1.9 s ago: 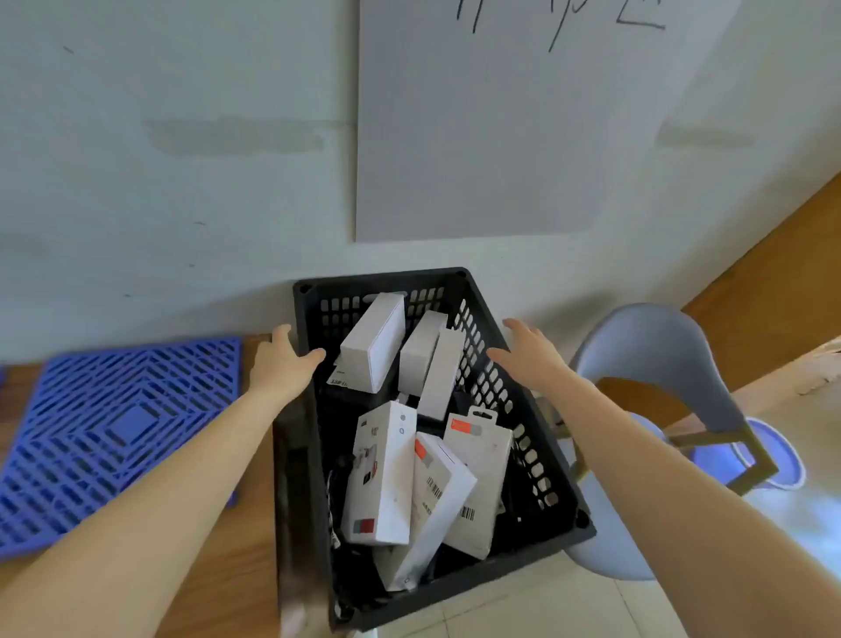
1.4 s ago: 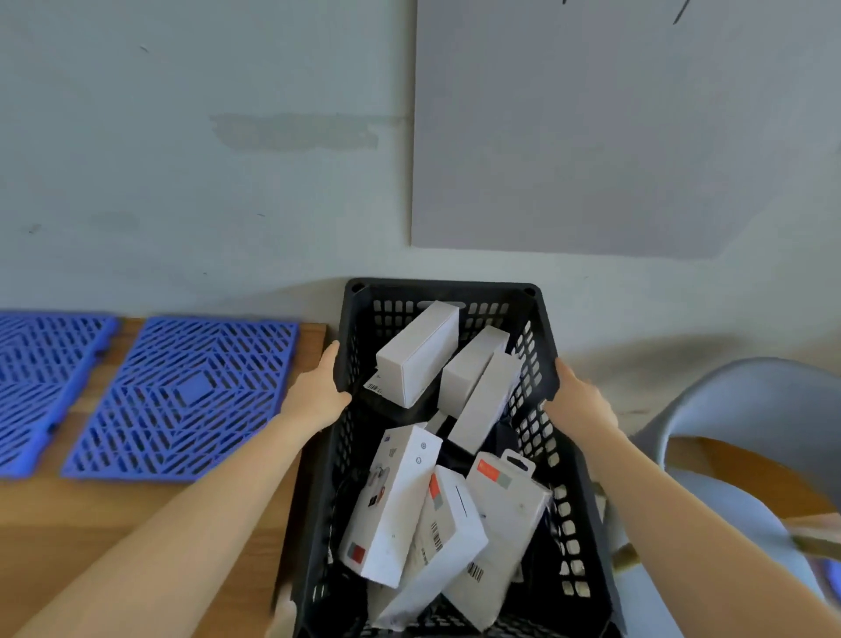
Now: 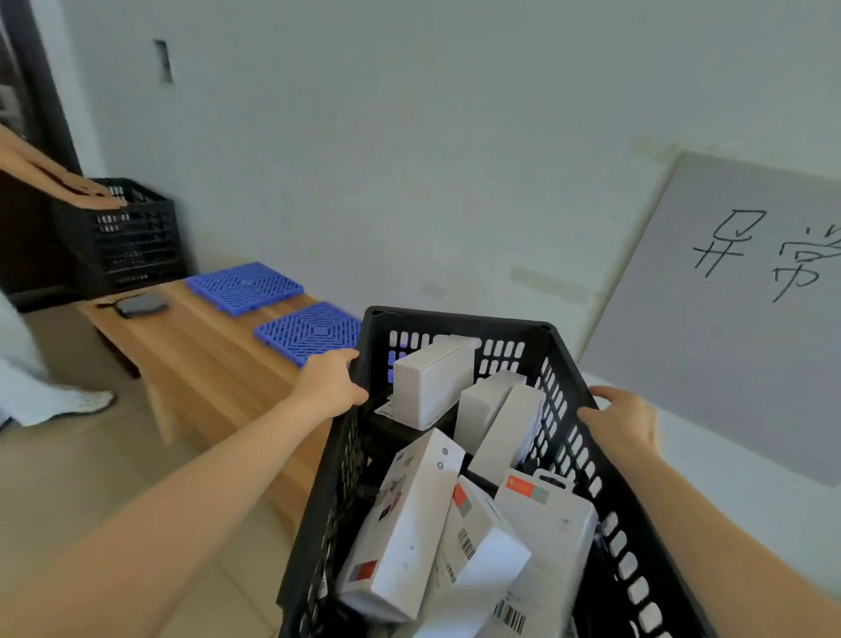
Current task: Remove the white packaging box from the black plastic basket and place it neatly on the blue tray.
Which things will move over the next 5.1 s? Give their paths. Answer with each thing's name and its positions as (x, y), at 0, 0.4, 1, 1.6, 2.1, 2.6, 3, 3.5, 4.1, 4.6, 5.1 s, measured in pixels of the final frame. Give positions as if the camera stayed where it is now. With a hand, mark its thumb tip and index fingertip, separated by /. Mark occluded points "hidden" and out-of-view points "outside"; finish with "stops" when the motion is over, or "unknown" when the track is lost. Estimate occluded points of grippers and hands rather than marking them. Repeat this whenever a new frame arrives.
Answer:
black plastic basket: (480, 506) (327, 474) (285, 436) (321, 408) (325, 404) (339, 453) stops
plain white box: (434, 380) (434, 380) (434, 380) (434, 380) (434, 380) (434, 380) (238, 333) (253, 298) (231, 262) (188, 235) (203, 244)
left hand: (363, 393)/(355, 347) (180, 413)/(165, 361) (153, 416)/(108, 386) (214, 377)/(183, 358) (198, 345)/(181, 344) (199, 317)/(202, 305) (207, 311)/(215, 299) (218, 282)/(221, 271) (172, 249)/(193, 240) (168, 245)/(175, 223) (184, 253)/(197, 235)
right hand: (588, 415)/(583, 390) (413, 371)/(405, 359) (324, 328)/(316, 318) (350, 309)/(344, 298) (346, 312)/(349, 294) (248, 312)/(263, 304) (220, 337)/(246, 315) (254, 276)/(262, 271) (217, 244)/(218, 235) (189, 238)/(206, 238) (198, 251)/(216, 247)

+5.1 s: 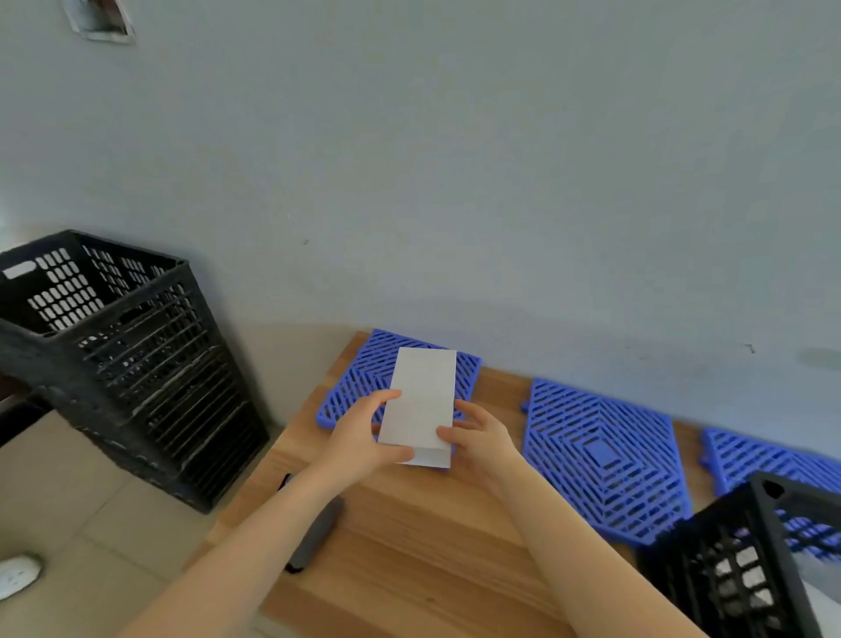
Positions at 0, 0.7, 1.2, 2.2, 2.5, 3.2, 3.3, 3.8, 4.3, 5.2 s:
plain white box: (420, 405) (396, 386) (411, 376) (405, 367) stops
plain white box: outside outside outside outside outside outside outside outside outside (497, 370)
left hand: (414, 451)/(400, 390) (377, 405)/(379, 372) (387, 391)/(391, 362) (448, 375)/(450, 354) (593, 469)/(598, 433) outside outside outside outside (482, 440)/(467, 376)
right hand: (434, 433)/(450, 405) (398, 398)/(415, 380) (411, 388)/(427, 375) (485, 384)/(496, 377) (653, 468)/(662, 453) outside outside outside outside (530, 421)/(533, 401)

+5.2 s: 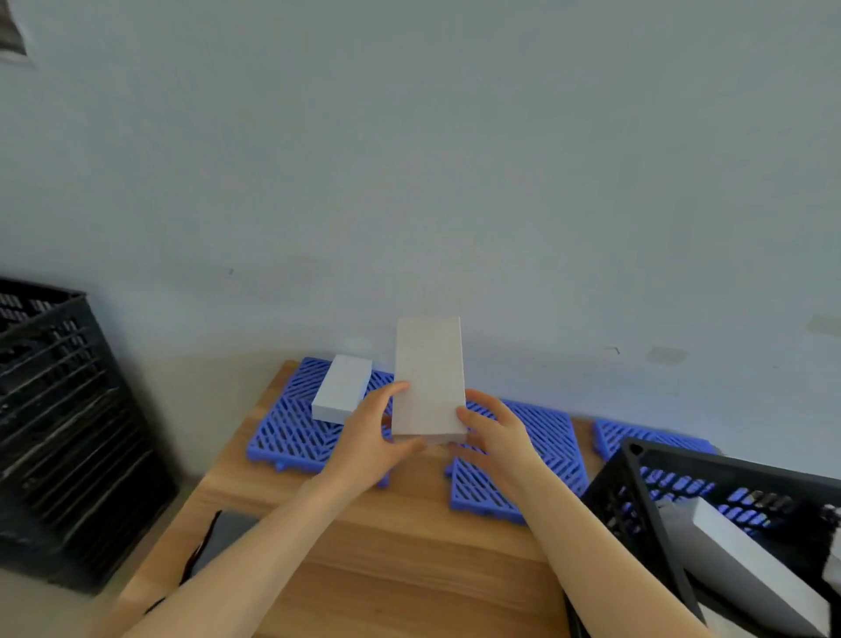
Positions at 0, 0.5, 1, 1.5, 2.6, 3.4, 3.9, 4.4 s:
plain white box: (430, 378) (353, 368) (345, 380) (342, 368) (349, 382) stops
plain white box: (749, 566) (749, 566) (749, 566) (749, 566) (749, 566) (749, 566) (721, 558) (731, 542)
left hand: (421, 435)/(406, 381) (342, 408)/(335, 370) (335, 411)/(331, 381) (327, 397)/(328, 369) (561, 441)/(560, 403) (784, 563)/(770, 507) (768, 558)/(752, 500) (769, 577)/(741, 525)
right hand: (460, 413)/(461, 398) (366, 398)/(377, 382) (356, 402)/(367, 395) (350, 388)/(360, 388) (629, 428)/(628, 425) outside (774, 590)/(757, 538) (797, 574)/(770, 520)

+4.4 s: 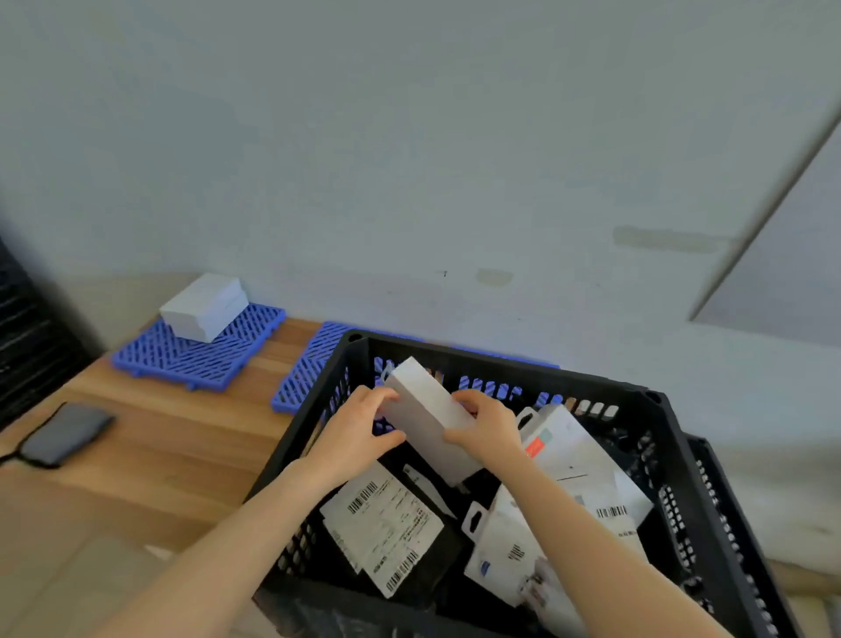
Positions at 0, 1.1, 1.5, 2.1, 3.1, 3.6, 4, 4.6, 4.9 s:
plain white box: (431, 418) (90, 305) (78, 281) (160, 278) (189, 280) stops
left hand: (405, 431)/(400, 391) (92, 376)/(47, 301) (72, 335)/(43, 279) (132, 309)/(139, 277) (166, 300)/(174, 278) (158, 270)/(162, 253) (228, 276)/(234, 254) (429, 393)/(446, 364) (516, 452)/(539, 422)
right hand: (443, 433)/(451, 395) (110, 319)/(139, 307) (95, 309)/(114, 283) (157, 294)/(183, 281) (190, 294)/(195, 289) (209, 277)/(215, 282) (278, 265)/(271, 263) (486, 397)/(481, 388) (584, 447)/(593, 438)

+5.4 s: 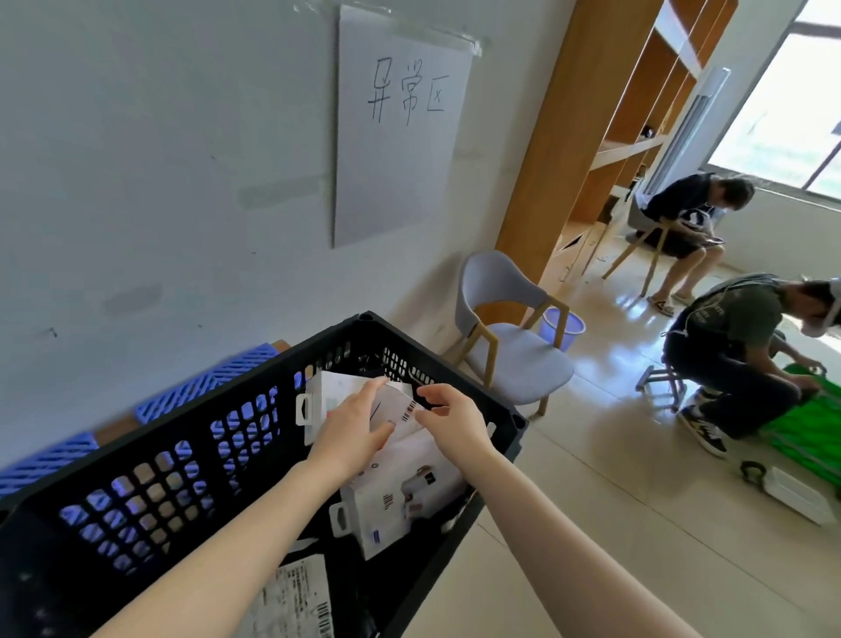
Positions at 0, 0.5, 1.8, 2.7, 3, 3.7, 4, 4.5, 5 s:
white box with barcodes and orange label: (401, 414) (351, 400) outside outside outside outside stops
white hang-tab box with orange label: (335, 401) (335, 401) (335, 401) (335, 401) (335, 401) (335, 401) (335, 401) (335, 401) (354, 409)
left hand: (395, 420)/(385, 372) (317, 391)/(306, 340) outside outside outside outside outside (260, 437)/(241, 404) (339, 419)/(304, 388)
right hand: (418, 407)/(419, 385) (387, 392)/(386, 363) outside outside outside outside outside (308, 395)/(304, 365) (377, 414)/(377, 373)

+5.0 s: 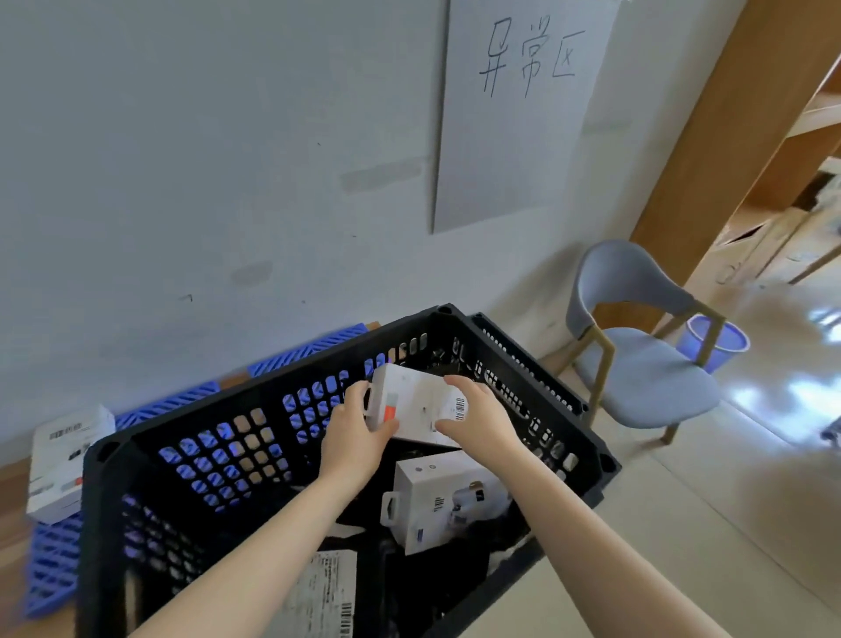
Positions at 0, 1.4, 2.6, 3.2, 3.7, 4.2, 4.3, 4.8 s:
white hang-tab box with orange label: (420, 405) outside (93, 457) (65, 447) (50, 457) (26, 474) stops
left hand: (397, 416)/(369, 378) outside (25, 502)/(22, 450) (12, 481)/(3, 442) outside (376, 463)/(370, 429) (415, 488)/(406, 438) (431, 515)/(425, 468)
right hand: (438, 419)/(445, 373) outside (57, 489)/(63, 449) (47, 465)/(42, 420) (19, 370)/(9, 347) (386, 412)/(370, 392) (418, 430)/(402, 411) (457, 489)/(441, 441)

